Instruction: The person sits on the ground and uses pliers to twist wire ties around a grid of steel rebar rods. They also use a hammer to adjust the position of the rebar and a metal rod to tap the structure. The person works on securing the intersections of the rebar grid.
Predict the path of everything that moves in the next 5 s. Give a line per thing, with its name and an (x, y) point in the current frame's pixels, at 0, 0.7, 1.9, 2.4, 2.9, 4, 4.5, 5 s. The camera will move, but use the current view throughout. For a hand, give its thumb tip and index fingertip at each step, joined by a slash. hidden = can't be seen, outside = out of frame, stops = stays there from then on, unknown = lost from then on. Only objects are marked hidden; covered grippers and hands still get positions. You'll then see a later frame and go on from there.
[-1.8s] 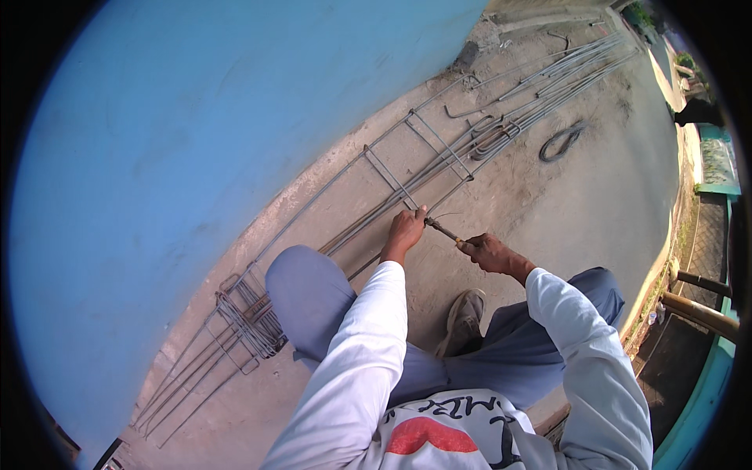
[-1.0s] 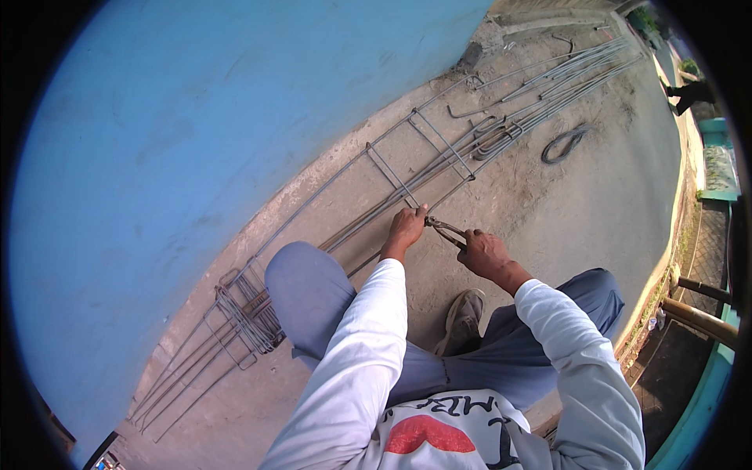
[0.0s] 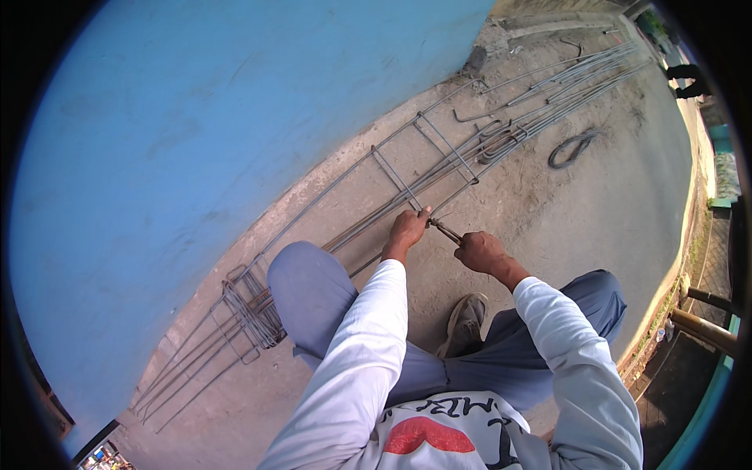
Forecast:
long metal pliers: (451, 235) (460, 255) (458, 241) (462, 245) (464, 252) (506, 195) stops
left hand: (427, 208)/(420, 224) (436, 222)/(451, 228) (456, 222)/(459, 232) (448, 217)/(453, 224) (433, 212)/(450, 222) (467, 164)/(465, 172) (468, 165)/(462, 171) (463, 161)/(460, 170)
right hand: (458, 253)/(464, 248) (457, 252)/(451, 258) (465, 261)/(476, 264) (461, 264)/(465, 267) (465, 255)/(459, 265) (520, 212)/(519, 205) (520, 209)/(525, 207) (514, 218)/(523, 219)

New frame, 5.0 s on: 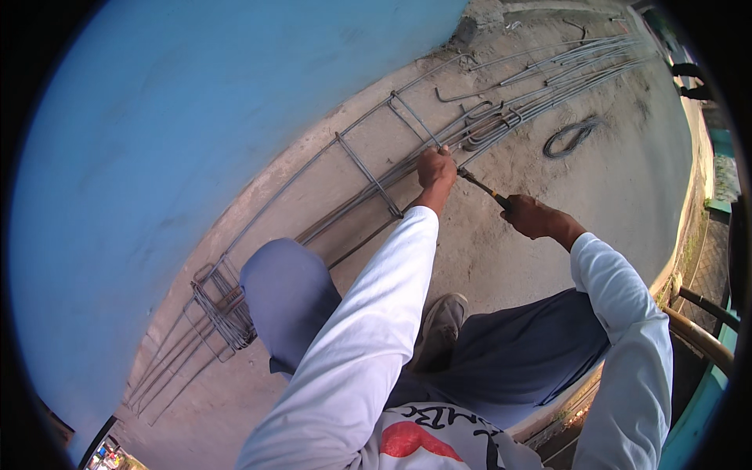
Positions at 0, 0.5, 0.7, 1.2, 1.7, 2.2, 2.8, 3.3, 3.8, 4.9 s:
long metal pliers: (489, 192) (484, 199) (484, 199) (482, 206) (485, 207) (493, 204) (486, 204) (479, 208) (489, 209) (490, 200)
left hand: (445, 146)/(442, 156) (445, 146)/(440, 154) (446, 147)/(441, 155) (445, 147)/(439, 156) (486, 190)/(483, 208) (490, 188)/(478, 206) (450, 149)/(439, 160) (447, 148)/(437, 162) (459, 186)/(461, 197) (473, 191)/(478, 197)
right hand: (502, 215)/(512, 216) (494, 222)/(500, 218) (492, 222)/(498, 219) (496, 215)/(481, 236) (501, 211)/(483, 235) (511, 234)/(514, 223) (498, 225)/(503, 222) (485, 227)/(476, 246) (498, 228)/(486, 223) (503, 225)/(514, 198)

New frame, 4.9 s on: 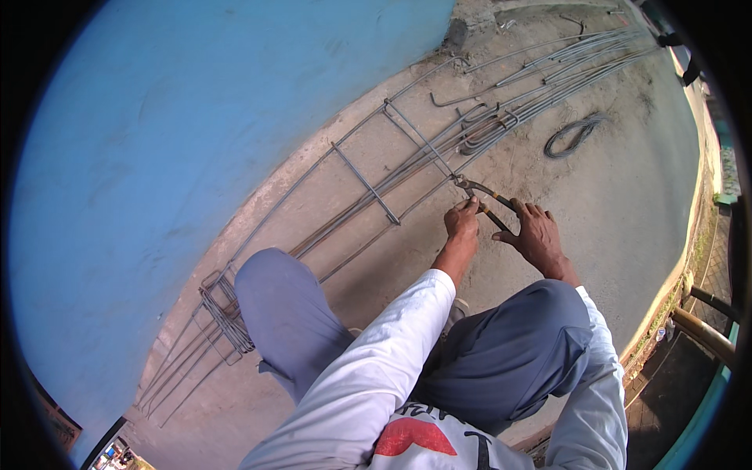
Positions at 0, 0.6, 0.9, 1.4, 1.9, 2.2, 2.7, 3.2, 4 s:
long metal pliers: (489, 203) (494, 204) (489, 201) (490, 202) (475, 253) (441, 200) (373, 289) (362, 301) (362, 301)
thin tie wire strands: hidden hidden hidden hidden hidden hidden hidden (368, 180) (416, 153)
left hand: (475, 195)/(480, 201) (478, 199)/(482, 203) (476, 195)/(479, 201) (457, 189)/(459, 205) (348, 142)/(375, 156) (301, 141)/(338, 143) (291, 129)/(336, 123) (352, 154)/(386, 148) (377, 157)/(375, 155)
right hand: (504, 229)/(516, 201) (521, 233)/(521, 209) (519, 231)/(518, 210) (515, 236)/(513, 220) (509, 272)/(497, 249) (498, 235)/(474, 198) (405, 299)/(391, 270) (365, 189)/(364, 191) (471, 154)/(472, 154)

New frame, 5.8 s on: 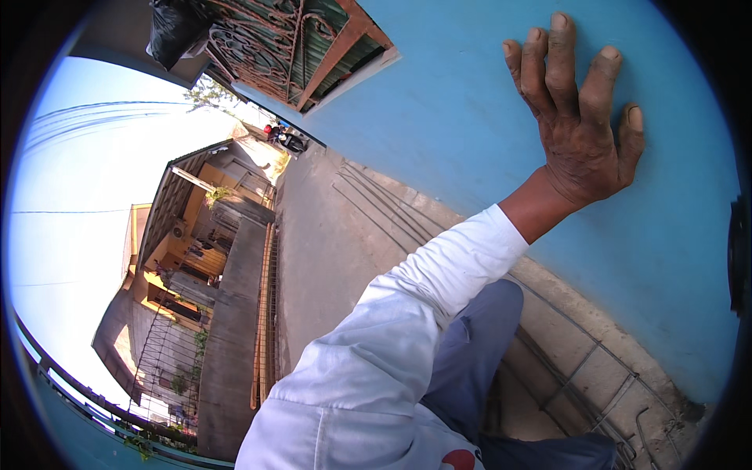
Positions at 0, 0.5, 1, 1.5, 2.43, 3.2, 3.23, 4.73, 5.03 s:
thin tie wire strands: hidden hidden hidden (628, 287) (610, 312) (602, 306) (598, 309) (528, 288) (544, 293)
left hand: (626, 115)/(605, 54) (645, 110)/(626, 48) (640, 102)/(619, 43) (654, 114)/(641, 56) (533, 304)/(553, 334) (550, 332)/(554, 343) (551, 331)/(554, 344) (508, 225)/(514, 236) (520, 239)/(526, 247)

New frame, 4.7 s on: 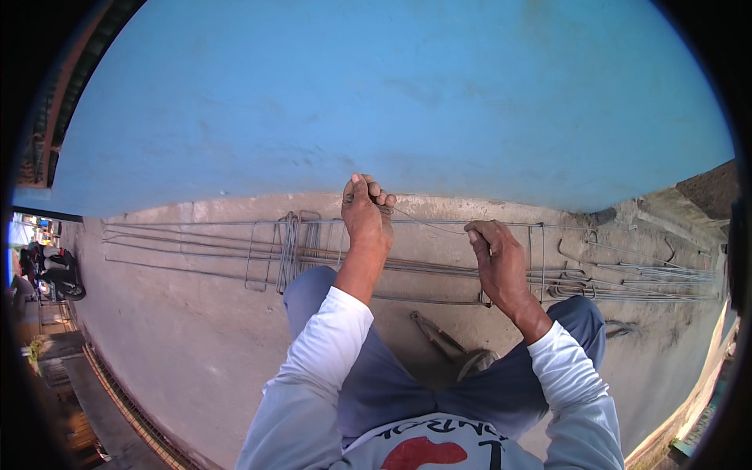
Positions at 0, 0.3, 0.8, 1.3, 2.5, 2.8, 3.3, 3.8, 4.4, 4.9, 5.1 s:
thin tie wire strands: (429, 223) (434, 219) (520, 207) (471, 233) (511, 310) (511, 311) (500, 251) (494, 229) (492, 227) (515, 246) (515, 245)
left hand: (355, 174)/(370, 181) (372, 182)/(386, 186) (451, 206)/(423, 186) (481, 222)/(476, 224) (491, 218)/(481, 220) (492, 218)/(486, 222) (495, 219)/(489, 219) (490, 210)/(487, 209) (493, 204)/(491, 207) (491, 218)/(491, 222) (477, 226)/(478, 225)
right hand: (473, 235)/(471, 217) (462, 231)/(446, 223) (516, 207)/(504, 215) (474, 246)/(467, 239) (509, 289)/(501, 294) (511, 276)/(504, 279) (496, 238)/(493, 237) (488, 227)/(485, 228) (489, 226)/(489, 230) stops

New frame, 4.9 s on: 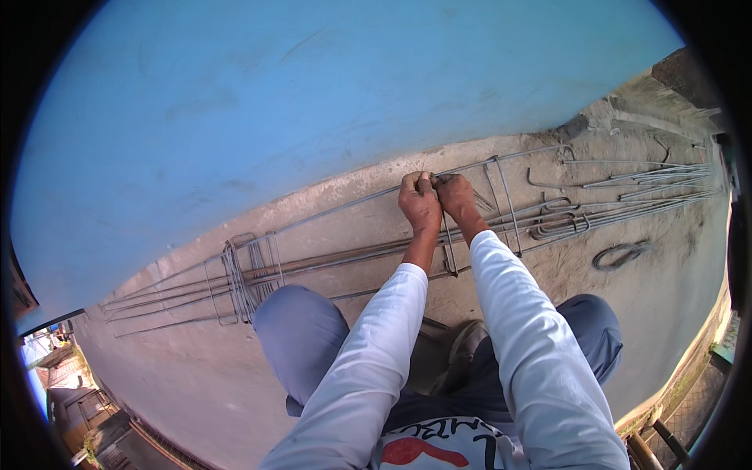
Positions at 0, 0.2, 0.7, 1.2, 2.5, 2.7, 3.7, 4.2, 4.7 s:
thin tie wire strands: (468, 193) (469, 192) (472, 187) (478, 187) (447, 189) (472, 197) (477, 179) (467, 187) (473, 185)
left hand: (423, 172)/(426, 176) (413, 185)/(415, 184) (421, 181)/(421, 178) (427, 178)/(428, 179) (410, 153)/(411, 161) (414, 166)/(416, 173) (420, 181)/(429, 188) (418, 166)/(412, 168) (419, 169)/(413, 164)

